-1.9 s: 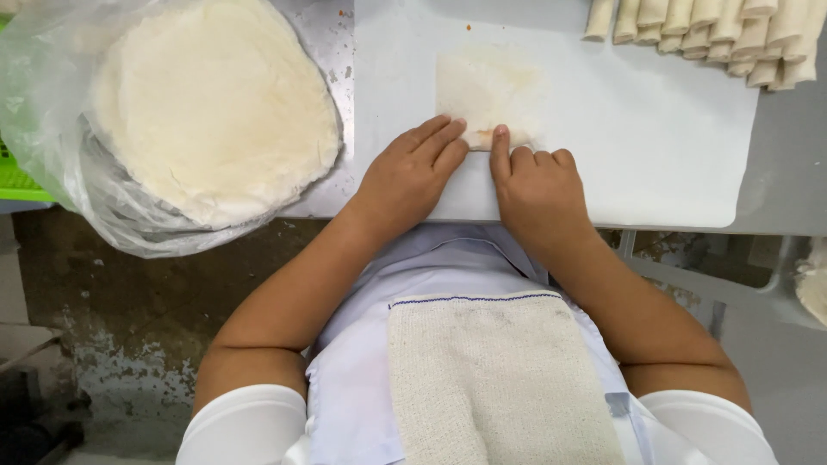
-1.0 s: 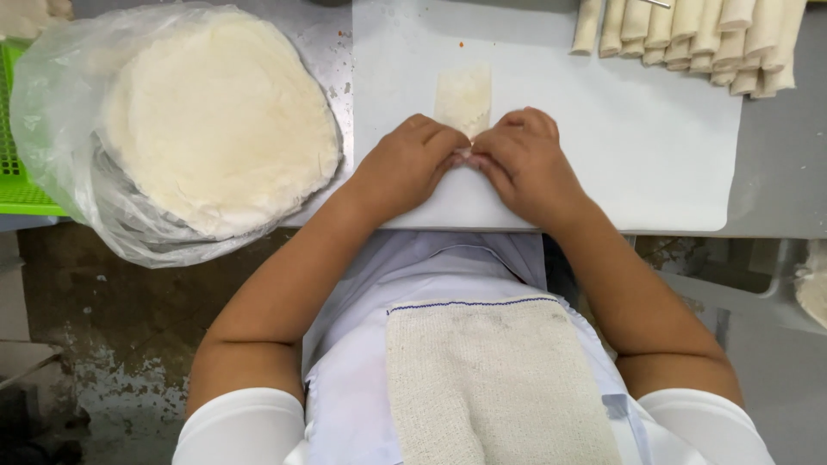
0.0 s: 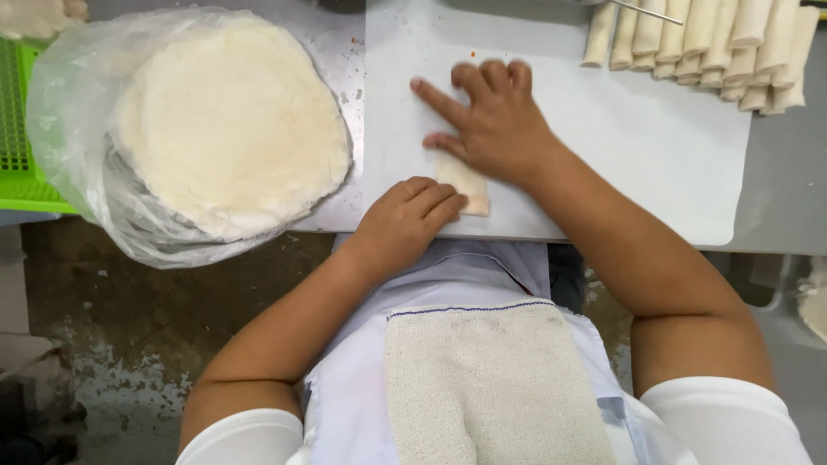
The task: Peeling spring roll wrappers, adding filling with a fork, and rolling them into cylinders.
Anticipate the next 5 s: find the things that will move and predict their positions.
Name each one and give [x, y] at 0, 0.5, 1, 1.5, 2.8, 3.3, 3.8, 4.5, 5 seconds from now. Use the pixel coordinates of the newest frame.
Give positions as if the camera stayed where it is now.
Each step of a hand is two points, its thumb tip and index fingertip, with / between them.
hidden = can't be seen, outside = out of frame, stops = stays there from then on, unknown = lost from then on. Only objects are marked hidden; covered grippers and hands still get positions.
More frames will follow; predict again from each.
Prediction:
left hand: [452, 206]/[463, 196] [447, 210]/[461, 200] [452, 215]/[458, 205] [456, 214]/[459, 209] [454, 216]/[459, 204] [448, 220]/[452, 207] [448, 218]/[452, 210] [458, 206]/[456, 195] [449, 175]/[443, 176]
right hand: [426, 138]/[417, 84] [455, 68]/[433, 9] [516, 138]/[436, 135] [508, 162]/[424, 156] unknown

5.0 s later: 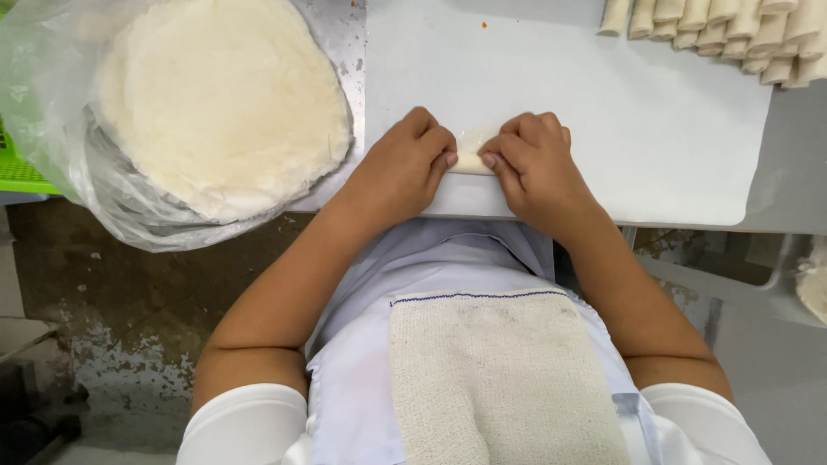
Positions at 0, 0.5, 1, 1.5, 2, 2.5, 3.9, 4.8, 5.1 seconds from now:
thin wrapper / spring roll: [472, 155] [475, 148] [471, 126] [462, 116] [529, 84] hidden hidden hidden hidden
thin wrapper / spring roll: hidden hidden hidden hidden hidden hidden [526, 113] [529, 138] [545, 136]
thin stack of round wrappers: [225, 106] [225, 106] [225, 106] [225, 106] [225, 106] [228, 94] [522, 123] [515, 128] [500, 134]
left hand: [454, 152]/[447, 153] [459, 137]/[458, 138] [461, 92]/[453, 96] [460, 97]/[457, 102] [417, 121]/[426, 100] [177, 92]/[127, 78] [462, 164]/[470, 165] [446, 160]/[436, 164] [439, 174]/[437, 150]
right hand: [485, 155]/[487, 159] [488, 129]/[490, 134] [492, 82]/[498, 85] [478, 121]/[473, 103] [552, 99]/[558, 78] [715, 1]/outside [475, 196]/[486, 162] [559, 149]/[554, 152] [613, 123]/[603, 114]

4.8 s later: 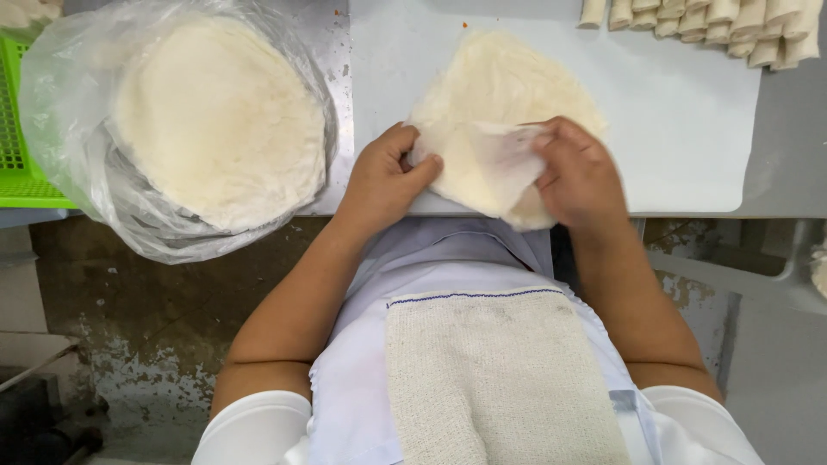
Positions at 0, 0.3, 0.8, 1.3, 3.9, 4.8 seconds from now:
thin wrapper / spring roll: [517, 136] [534, 133] [542, 145] [627, 120] [474, 124] [461, 118]
thin stack of round wrappers: [501, 127] [485, 132] [467, 142] [220, 103] stops
metal fork: hidden hidden hidden hidden outside [514, 148]
portion of orange filling: hidden hidden hidden hidden outside [459, 169]
left hand: [433, 160]/[424, 165] [425, 174]/[422, 151] [409, 198]/[439, 148] [199, 142]/[169, 98] outside [437, 187]/[434, 189]
right hand: [545, 146]/[540, 148] [599, 117]/[589, 109] [567, 94]/[570, 84] [662, 68]/[667, 68] outside [580, 165]/[540, 147]

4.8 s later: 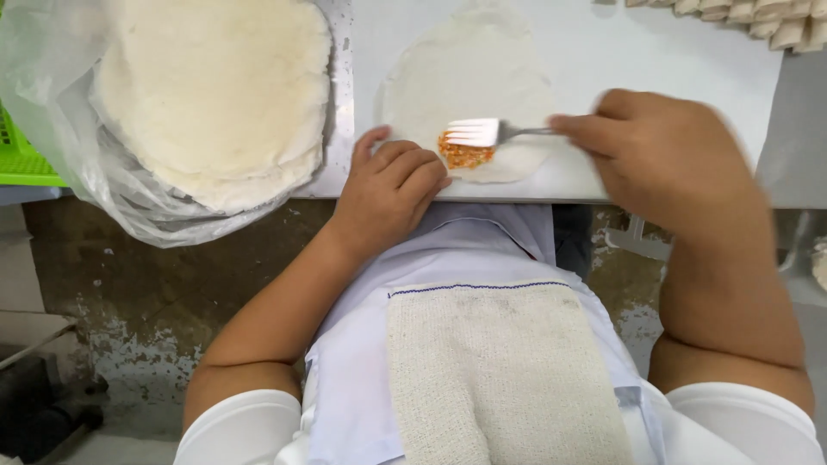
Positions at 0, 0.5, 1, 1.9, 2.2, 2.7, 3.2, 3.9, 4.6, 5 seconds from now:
thin wrapper / spring roll: [468, 97] [472, 94] [467, 105] [473, 101] [472, 102] [470, 94] [473, 80] [469, 100] [462, 90] [456, 79]
metal fork: [523, 130] [536, 50] outside [546, 92] [566, 124] [527, 145] [552, 90] outside stops
portion of orange filling: [465, 151] [468, 144] [468, 144] [468, 144] [468, 144] [473, 145] [464, 119] [462, 124] [460, 128] [447, 117]
left hand: [442, 170]/[438, 172] [444, 176]/[451, 177] [443, 171]/[444, 180] [459, 155]/[463, 127] [441, 210]/[451, 170] [446, 157]/[441, 157] [419, 63]/[415, 34] [462, 163]/[463, 143] [422, 119]/[423, 113] [416, 105]/[414, 112]
right hand: [592, 150]/[550, 129] outside outside [618, 91]/[572, 91] [614, 139]/[588, 127] [584, 132]/[549, 129] [527, 20]/[517, 25] [474, 163]/[476, 148] [508, 98]/[504, 84] [483, 100]/[471, 93]

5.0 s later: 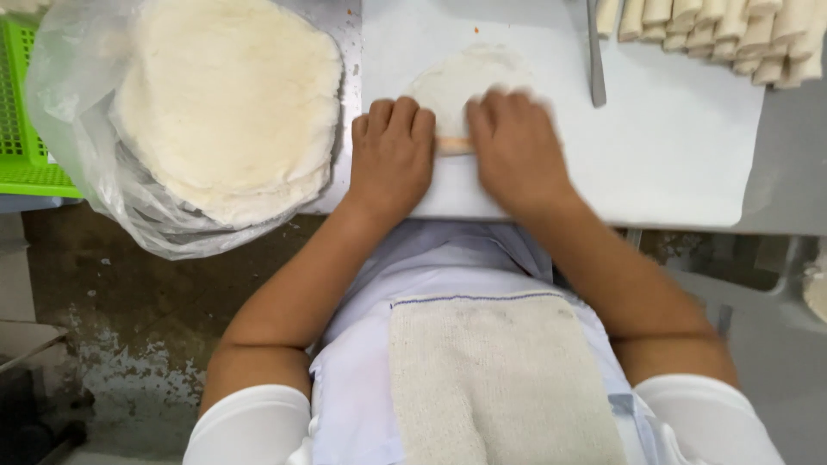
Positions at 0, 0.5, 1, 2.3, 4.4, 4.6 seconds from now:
thin wrapper / spring roll: [463, 110] [488, 109] [493, 111] [474, 97] [469, 150] [469, 149]
left hand: [425, 132]/[422, 139] [444, 158]/[443, 152] [460, 167]/[480, 151] [474, 134]/[469, 122] [453, 181]/[451, 168] [444, 176]/[447, 174]
right hand: [487, 130]/[476, 123] [464, 159]/[455, 140] [514, 161]/[499, 143] [485, 116]/[481, 96] unknown

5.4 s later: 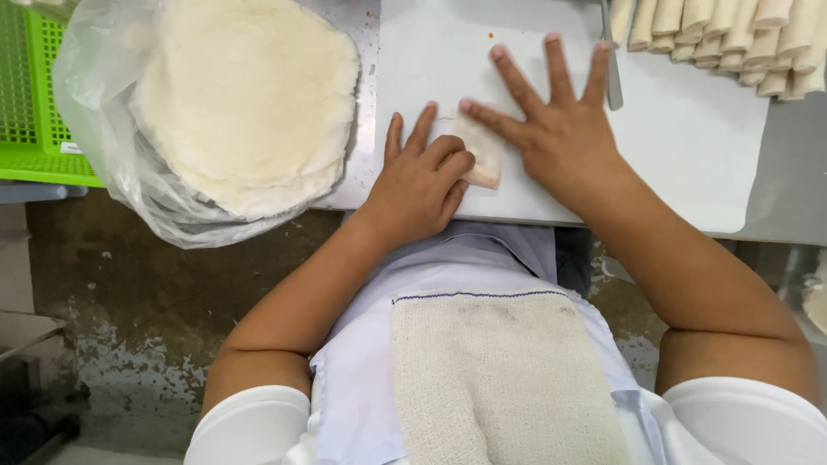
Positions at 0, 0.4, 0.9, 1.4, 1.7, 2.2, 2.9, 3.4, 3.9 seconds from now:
thin wrapper / spring roll: [481, 155] [481, 156] [482, 154] [485, 162] [482, 162] [483, 148] [486, 133] [484, 129] [491, 119]
left hand: [458, 179]/[464, 169] [457, 176]/[465, 166] [457, 178]/[465, 167] [459, 173]/[461, 170] [462, 171]/[462, 168] [467, 174]/[463, 159] [469, 157]/[465, 142] [470, 125]/[462, 125] [483, 104]/[476, 106]
right hand: [524, 134]/[465, 104] [515, 134]/[466, 107] [524, 125]/[474, 108] [508, 130]/[460, 96] [501, 139]/[451, 98] [514, 177]/[493, 158] [486, 148]/[488, 143] [497, 128]/[493, 132] [508, 97]/[506, 106]

